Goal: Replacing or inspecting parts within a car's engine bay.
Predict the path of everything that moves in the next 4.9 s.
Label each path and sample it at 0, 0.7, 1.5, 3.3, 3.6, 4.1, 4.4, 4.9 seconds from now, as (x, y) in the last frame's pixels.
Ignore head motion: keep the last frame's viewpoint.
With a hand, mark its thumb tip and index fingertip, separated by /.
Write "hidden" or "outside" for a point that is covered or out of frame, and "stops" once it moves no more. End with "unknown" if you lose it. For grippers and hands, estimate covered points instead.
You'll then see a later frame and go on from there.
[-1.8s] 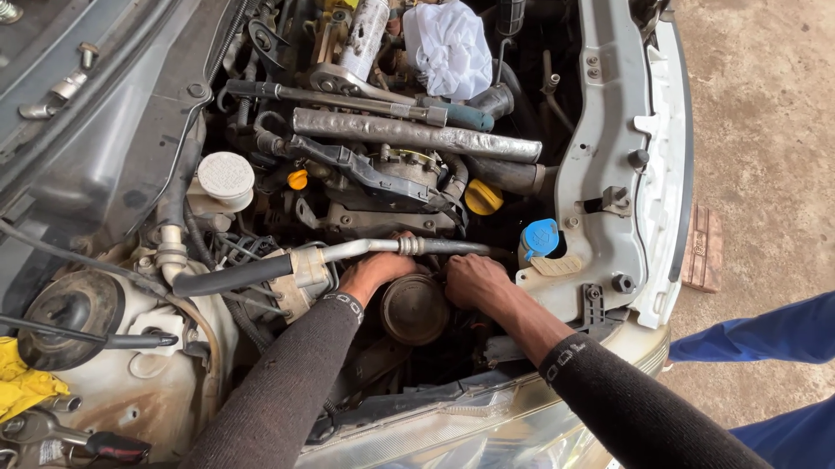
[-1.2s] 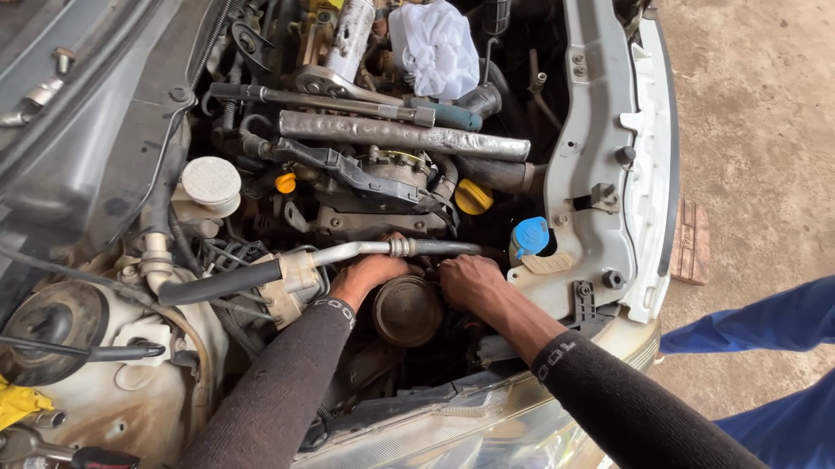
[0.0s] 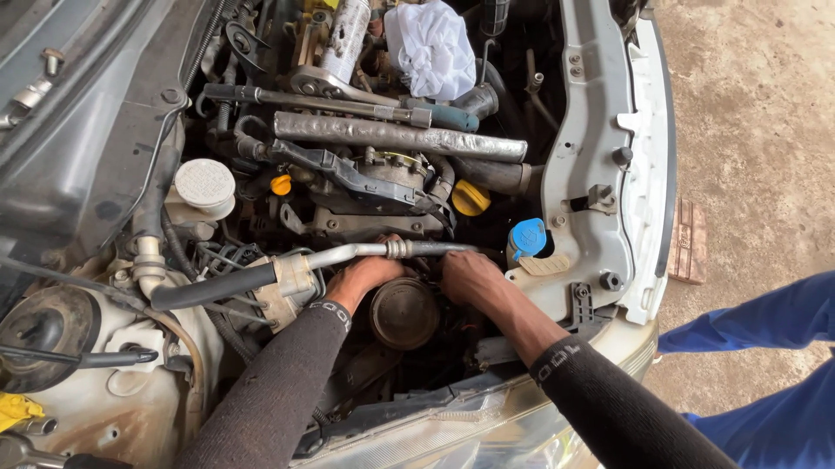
left hand: (413, 269)/(401, 257) (411, 259)/(400, 260) (413, 261)/(402, 264) (415, 272)/(422, 269) (412, 269)/(408, 256) (420, 273)/(416, 265) (414, 265)/(413, 266) (408, 266)/(401, 282)

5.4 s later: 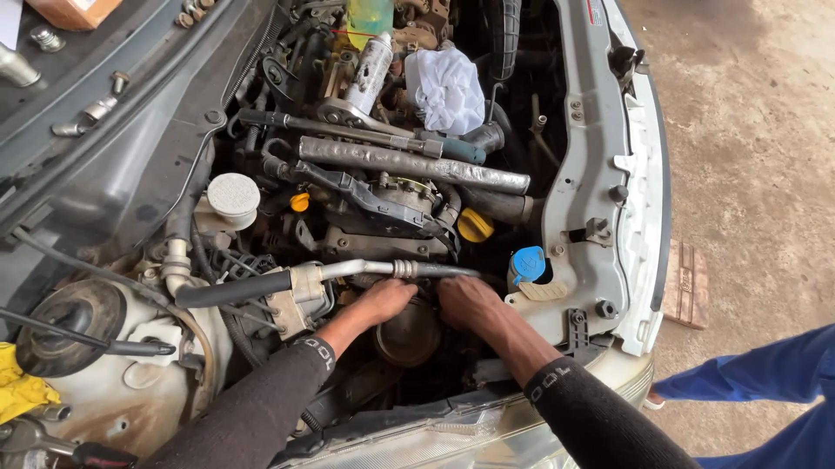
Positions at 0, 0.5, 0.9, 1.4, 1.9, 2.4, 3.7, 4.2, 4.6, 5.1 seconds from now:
T-handle socket wrench: hidden hidden hidden hidden hidden hidden (530, 86) (600, 151) (518, 191) (471, 239)
left hand: (412, 286)/(403, 302) (413, 290)/(406, 298) (409, 295)/(403, 300) (411, 289)/(408, 296) (411, 285)/(406, 292) (409, 286)/(401, 293) (419, 291)/(420, 290) stops
right hand: (449, 304)/(452, 304) (451, 314)/(451, 310) (447, 315)/(451, 311) (450, 315)/(450, 311) (454, 314)/(453, 313) (451, 312)/(452, 308) outside/(549, 7) (612, 33)/(598, 70) (508, 182)/(504, 178) (451, 253)/(445, 246)

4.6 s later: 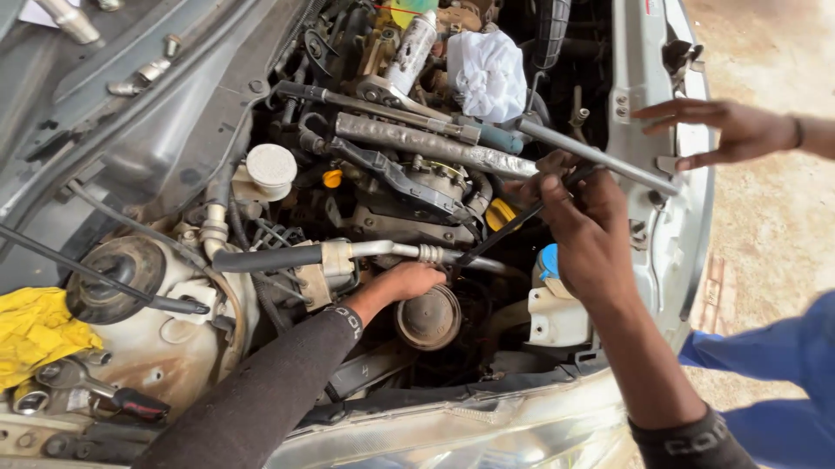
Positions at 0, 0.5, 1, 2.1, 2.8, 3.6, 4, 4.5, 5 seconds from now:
T-handle socket wrench: (561, 186) (507, 231) (472, 215) (458, 215) (468, 226) (464, 225) (459, 215) (463, 215) (470, 214)
left hand: (438, 277)/(437, 278) (437, 272)/(439, 276) (441, 269)/(424, 285) (454, 262)/(456, 249) (448, 268)/(456, 255) (452, 269)/(460, 262) (456, 256)/(465, 244) (468, 245)/(468, 231) (462, 174)/(484, 200)
right hand: (552, 177)/(548, 172) (486, 243)/(480, 236) (456, 235)/(442, 223) (452, 241)/(461, 232) (454, 254)/(465, 237) (454, 250)/(469, 236) (460, 244)/(474, 226) (476, 222)/(468, 198) (480, 217)/(511, 227)

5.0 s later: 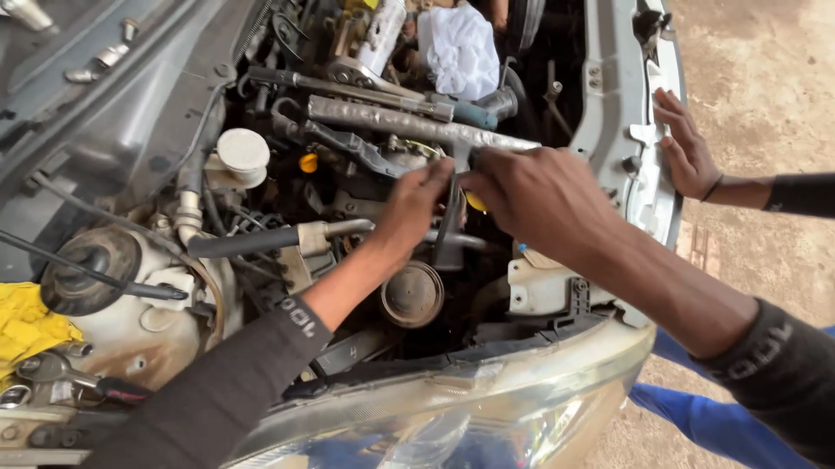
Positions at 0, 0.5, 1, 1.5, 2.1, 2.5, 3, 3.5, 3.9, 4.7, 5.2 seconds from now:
T-handle socket wrench: (455, 202) (456, 197) (452, 209) (439, 210) (443, 200) (444, 194) (449, 198) (452, 200) stops
left hand: (446, 162)/(469, 187) (430, 193)/(448, 177) (441, 185)/(448, 194) (440, 219)/(452, 168) (440, 186)/(470, 162) (443, 182)/(476, 174) (443, 192)/(472, 171) (445, 189)/(479, 166) (448, 189)/(484, 166) stops
right hand: (464, 205)/(496, 214) (477, 213)/(500, 209) (456, 237)/(435, 188) (441, 225)/(458, 193) (432, 208)/(457, 176) (437, 204)/(460, 178) (437, 220)/(448, 189) (431, 221)/(464, 196) (437, 220)/(467, 194) (442, 220)/(467, 193) (438, 220)/(463, 187)

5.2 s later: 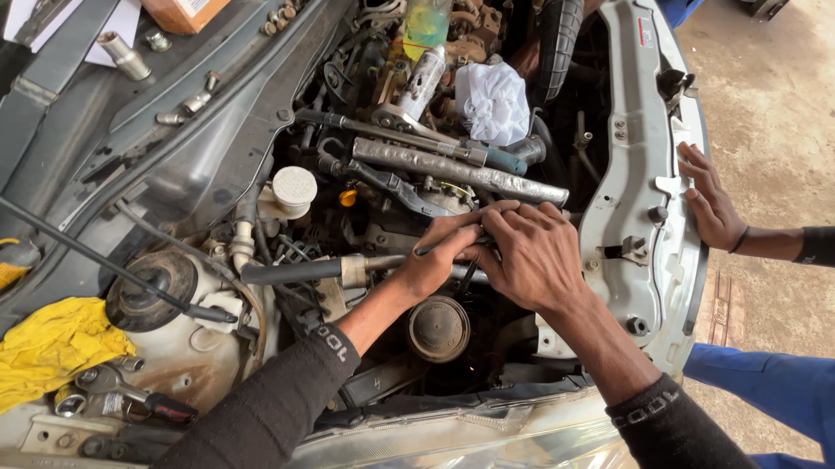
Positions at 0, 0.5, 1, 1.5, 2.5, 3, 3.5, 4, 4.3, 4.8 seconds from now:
T-handle socket wrench: (480, 236) (477, 236) (482, 240) (549, 219) (516, 230) (518, 240) (513, 239) (513, 238) (515, 235) (526, 239)
left hand: (476, 228)/(511, 209) (473, 225)/(506, 208) (479, 240)/(501, 217) (458, 277)/(460, 280) (333, 384)/(348, 379) (329, 398)/(328, 399) (321, 409)/(320, 409) (322, 400)/(319, 401) (329, 395)/(325, 395) (344, 401)/(348, 401)
right hand: (463, 255)/(486, 225) (458, 249)/(483, 219) (472, 251)/(493, 222) (557, 207)/(578, 205) (519, 217)/(524, 218) (525, 222)/(537, 230) (520, 220)/(527, 228) (519, 216)/(527, 221) (520, 215)/(522, 217) (530, 223)/(531, 218)

